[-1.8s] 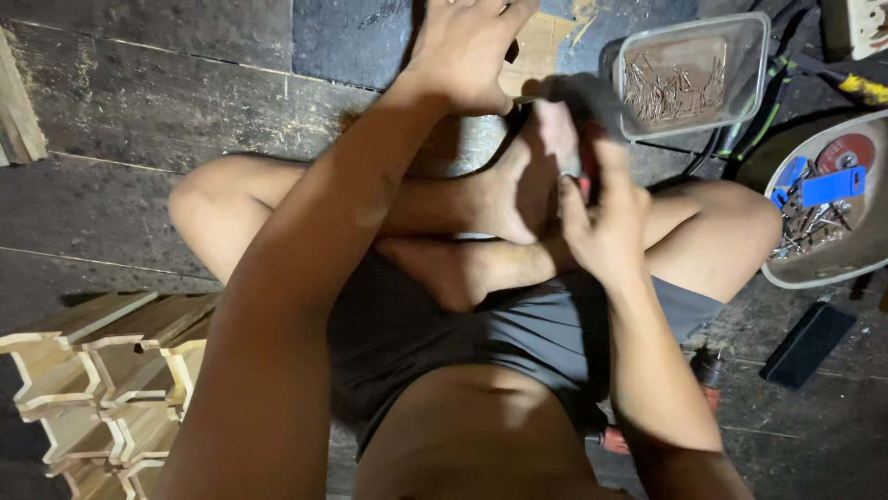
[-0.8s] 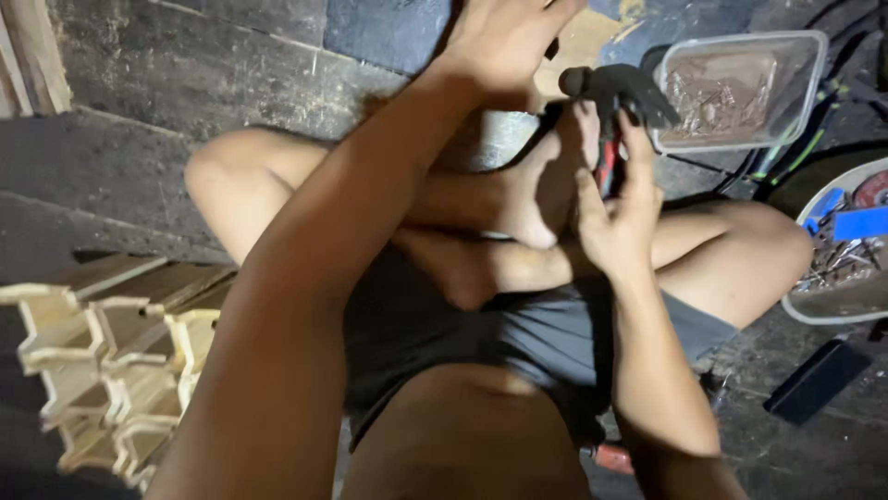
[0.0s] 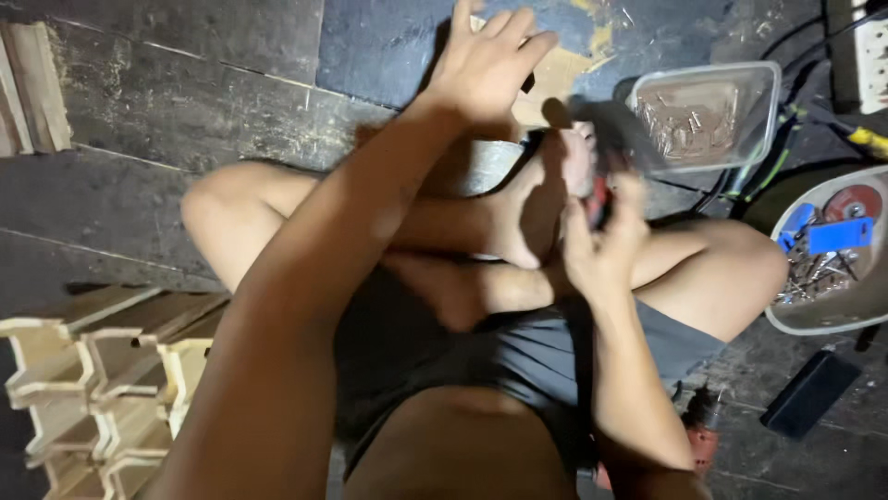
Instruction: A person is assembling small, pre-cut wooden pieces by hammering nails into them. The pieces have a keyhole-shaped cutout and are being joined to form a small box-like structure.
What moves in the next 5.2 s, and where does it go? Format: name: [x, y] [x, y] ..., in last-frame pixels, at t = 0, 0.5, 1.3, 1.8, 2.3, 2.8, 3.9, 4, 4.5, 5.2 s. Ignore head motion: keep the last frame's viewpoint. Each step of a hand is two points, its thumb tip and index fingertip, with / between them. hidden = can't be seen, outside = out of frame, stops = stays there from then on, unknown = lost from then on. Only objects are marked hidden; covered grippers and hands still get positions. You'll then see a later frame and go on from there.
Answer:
claw hammer with red and black handle: [605, 167] [606, 161] [644, 145] [619, 106] outside outside stops
wooden box with keyhole cutout: [538, 81] [541, 75] [543, 64] [533, 65] [514, 29] [531, 45] [542, 72] stops
left hand: [521, 128]/[554, 33] [525, 128]/[553, 30] [520, 128]/[550, 30] [528, 122]/[562, 17] [556, 115]/outside [485, 111]/[478, 59] [490, 107]/[479, 93] [488, 107]/[479, 92] [486, 109]/[476, 99] [493, 108]/[486, 90]
right hand: [586, 196]/[616, 169] [586, 201]/[610, 178] [596, 185]/[615, 175] [598, 151]/[629, 104] outside [574, 95]/[586, 34] [691, 93]/[702, 91] [678, 108]/[694, 107] [692, 117]/[698, 110] [679, 126]/[683, 119]

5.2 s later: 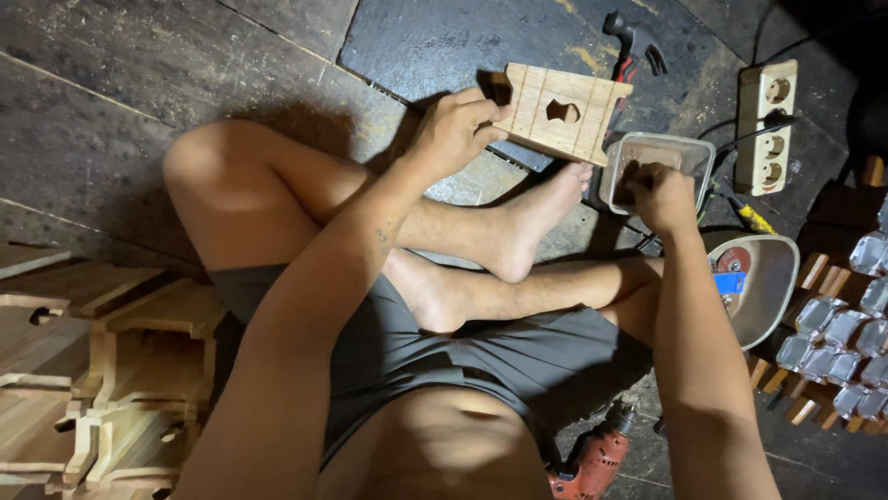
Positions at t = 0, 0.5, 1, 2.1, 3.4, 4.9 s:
claw hammer with red and black handle: [627, 61] [627, 61] [627, 61] [627, 61] [627, 61] [604, 159]
wooden box with keyhole cutout: [559, 114] [561, 115] [563, 104] [548, 97] [562, 111] [559, 108]
small metal nail: hidden [665, 164] [546, 131] [525, 137] [522, 127] hidden
left hand: [506, 134]/[504, 117] [507, 132]/[501, 119] [506, 132]/[496, 124] [511, 133]/[500, 123] [508, 131]/[506, 117] [502, 129]/[488, 128]
right hand: [631, 183]/[633, 179] [662, 156]/[667, 158] [555, 138]/[547, 128] [538, 132]/[550, 98] [624, 60]/[654, 51] [573, 206]/[602, 172]

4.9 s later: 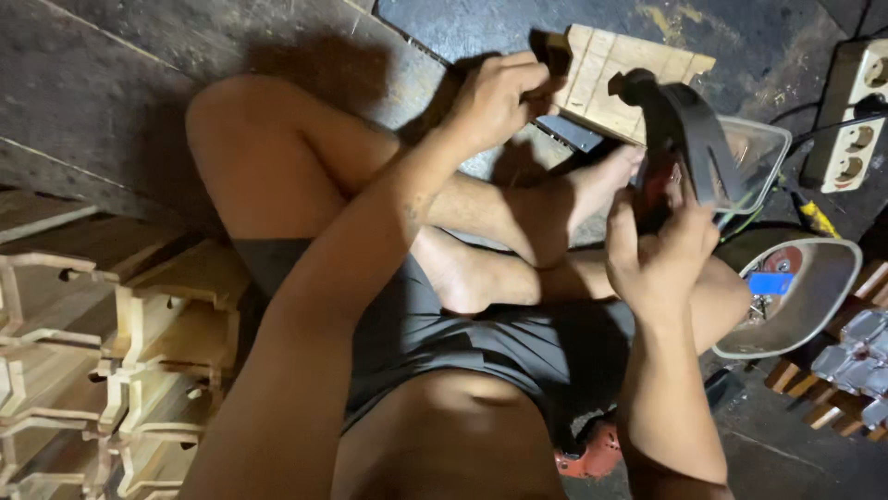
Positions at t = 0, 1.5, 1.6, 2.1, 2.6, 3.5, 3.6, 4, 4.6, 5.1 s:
claw hammer with red and black handle: [672, 153] [669, 146] [619, 137] [620, 143] [661, 159] [766, 24] [752, 22] [724, 33] stops
wooden box with keyhole cutout: [622, 83] [628, 77] [629, 81] [628, 78] [632, 88] [643, 88] [645, 90] [638, 90] [643, 90] [645, 79]
small metal nail: hidden hidden hidden hidden hidden hidden hidden hidden [705, 154] [648, 137]
left hand: [552, 103]/[537, 101] [528, 93]/[540, 92] [540, 96]/[543, 96] [541, 97]/[542, 94] [546, 92]/[537, 99] [614, 146]/[684, 55] [614, 146]/[688, 51] [627, 145]/[653, 68] [626, 145]/[653, 55] [617, 138]/[656, 53]
right hand: [625, 200]/[665, 166] [605, 193]/[626, 170] [599, 190]/[618, 159] [595, 191]/[620, 164] [608, 195]/[632, 174] [737, 46]/[765, 23] [722, 38]/[738, 22] [742, 123]/[744, 131] [710, 165]/[712, 170] [664, 142]/[664, 129]

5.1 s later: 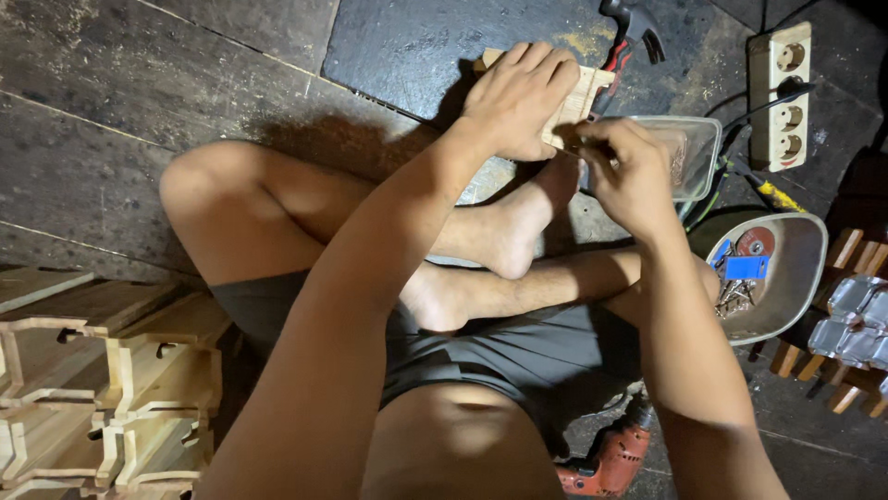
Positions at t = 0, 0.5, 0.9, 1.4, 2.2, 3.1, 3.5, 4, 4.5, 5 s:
claw hammer with red and black handle: [619, 47] [619, 47] [619, 47] [625, 47] [619, 168] [598, 173] [638, 177] [606, 178] stops
small metal nail: [576, 146] [559, 147] [555, 142] [561, 144] hidden hidden hidden hidden hidden hidden
left hand: [551, 151]/[564, 74] [538, 137]/[568, 77] [540, 134]/[566, 76] [566, 159]/[565, 79] [554, 145]/[578, 67] [560, 138]/[580, 73] [543, 145]/[574, 76] [552, 135]/[575, 83] [559, 143]/[572, 85] [564, 141]/[570, 85]
right hand: [587, 148]/[582, 137] [576, 152]/[577, 127] [569, 147]/[569, 129] [616, 75]/[643, 56] [627, 215]/[621, 155] [609, 231]/[613, 170] [616, 231]/[645, 181] [609, 225]/[626, 174] [605, 233]/[615, 175] [598, 226]/[618, 170]

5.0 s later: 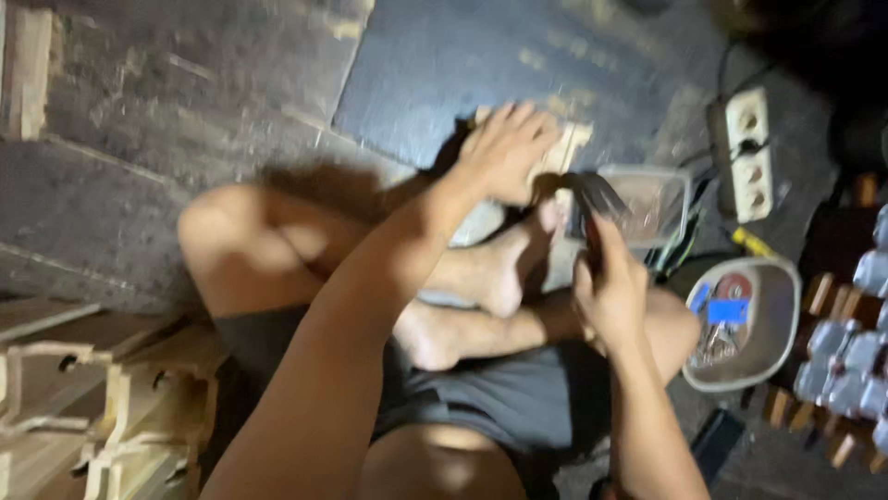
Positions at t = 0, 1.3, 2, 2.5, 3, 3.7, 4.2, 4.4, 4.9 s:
claw hammer with red and black handle: [591, 217] [602, 98] [591, 117] stops
wooden box with keyhole cutout: [547, 153] [528, 113] [527, 108] [526, 149] [528, 149] [530, 145] [526, 137] [525, 135] [518, 140]
small metal nail: hidden hidden hidden [653, 200] [643, 205] [535, 185] [502, 166] stops
left hand: [554, 185]/[558, 137] [513, 182]/[532, 110] [491, 149]/[480, 121] [476, 170]/[475, 141] [485, 175]/[481, 150] [489, 165]/[487, 146] [488, 166]/[485, 150] stops
right hand: [586, 262]/[602, 211] [588, 100]/[588, 103] [622, 196]/[625, 188] [654, 204]/[652, 205] [642, 211]/[647, 205] [543, 183]/[554, 180] [503, 167]/[513, 166] [500, 167]/[513, 166] [527, 162]/[534, 140]

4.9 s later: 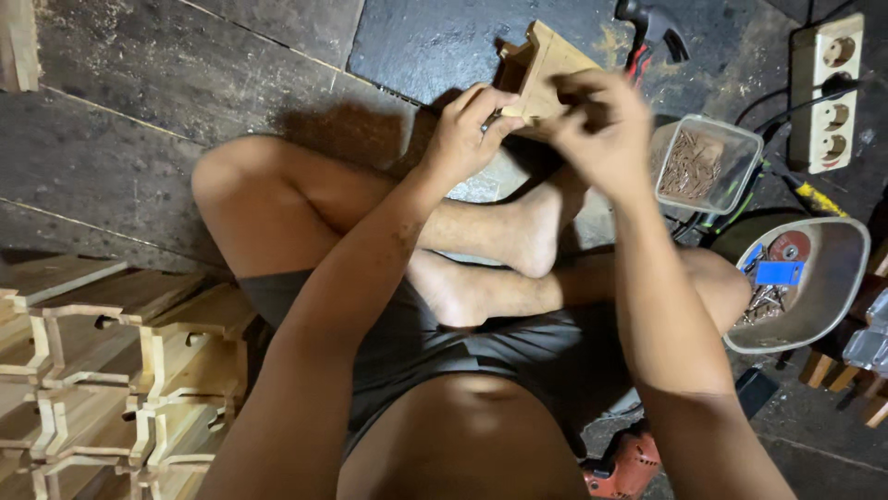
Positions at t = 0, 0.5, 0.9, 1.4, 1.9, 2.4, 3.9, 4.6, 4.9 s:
claw hammer with red and black handle: [642, 50] [662, 38] [660, 133] [591, 169] [647, 170] [613, 173] [584, 164] [568, 156] [612, 113]
wooden box with keyhole cutout: [558, 83] [567, 99] [567, 91] [568, 93] [565, 82] [558, 88] [566, 95] [564, 95] [564, 49]
right hand: [567, 110]/[578, 83] [636, 64]/[650, 50] [615, 181]/[690, 123] [565, 203]/[602, 155] [578, 211]/[633, 189] [568, 210]/[612, 183] [565, 204]/[595, 178] [551, 205]/[573, 169] [574, 181]/[605, 139]

